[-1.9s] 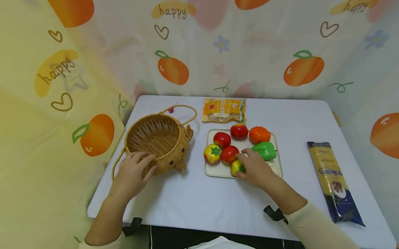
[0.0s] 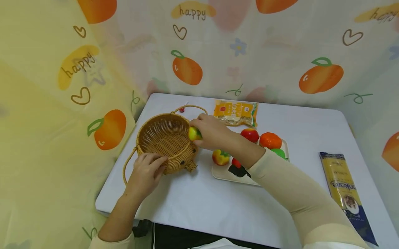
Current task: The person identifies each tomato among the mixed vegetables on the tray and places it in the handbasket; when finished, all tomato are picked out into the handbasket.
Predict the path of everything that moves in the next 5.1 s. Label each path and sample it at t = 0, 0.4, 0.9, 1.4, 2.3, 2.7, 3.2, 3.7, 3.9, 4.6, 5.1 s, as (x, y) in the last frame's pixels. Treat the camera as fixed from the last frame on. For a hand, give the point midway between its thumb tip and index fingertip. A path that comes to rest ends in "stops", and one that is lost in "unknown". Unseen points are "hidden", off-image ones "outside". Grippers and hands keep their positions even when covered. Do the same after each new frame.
red and yellow tomato: (196, 133) (171, 135) (174, 144) (156, 149) stops
red and yellow tomato: (221, 156) (221, 156) (221, 156) (221, 156) (219, 157) (220, 155) (215, 139) (190, 130) (180, 133) (175, 140) (171, 156)
right hand: (188, 134) (165, 136) (165, 141) (186, 134) (210, 156) (212, 155) (206, 139) (182, 131) (173, 134) (168, 140) (176, 135)

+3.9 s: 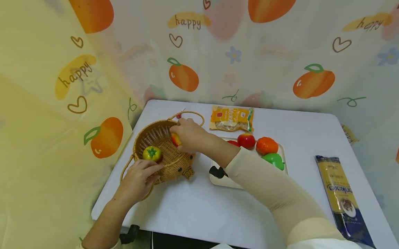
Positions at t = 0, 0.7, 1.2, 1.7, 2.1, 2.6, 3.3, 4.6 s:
red and yellow tomato: (177, 139) (173, 146) (169, 163) stops
red and yellow tomato: (238, 172) (238, 172) (238, 172) (238, 172) (238, 172) (241, 171) (238, 160) (172, 145)
right hand: (170, 140) (166, 146) (173, 141) (207, 148) (228, 163) (230, 170) (228, 161) (165, 146)

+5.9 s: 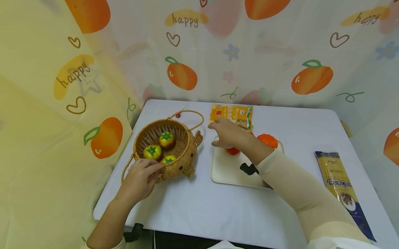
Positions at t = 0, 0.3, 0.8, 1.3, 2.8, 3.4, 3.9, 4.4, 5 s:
red and yellow tomato: (233, 147) (233, 147) (230, 146) (230, 146) (174, 136) (177, 146) (180, 148) stops
right hand: (205, 136) (217, 142) (221, 147) (222, 146) (167, 137) (165, 145) (186, 137) (226, 133) (235, 139)

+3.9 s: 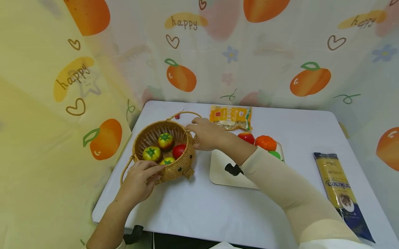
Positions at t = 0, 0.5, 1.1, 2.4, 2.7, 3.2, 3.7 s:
red and yellow tomato: (246, 140) (245, 139) (243, 139) (229, 129) (210, 129) (175, 136) (171, 146)
right hand: (186, 138) (225, 134) (234, 141) (222, 130) (203, 129) (171, 137) (166, 145)

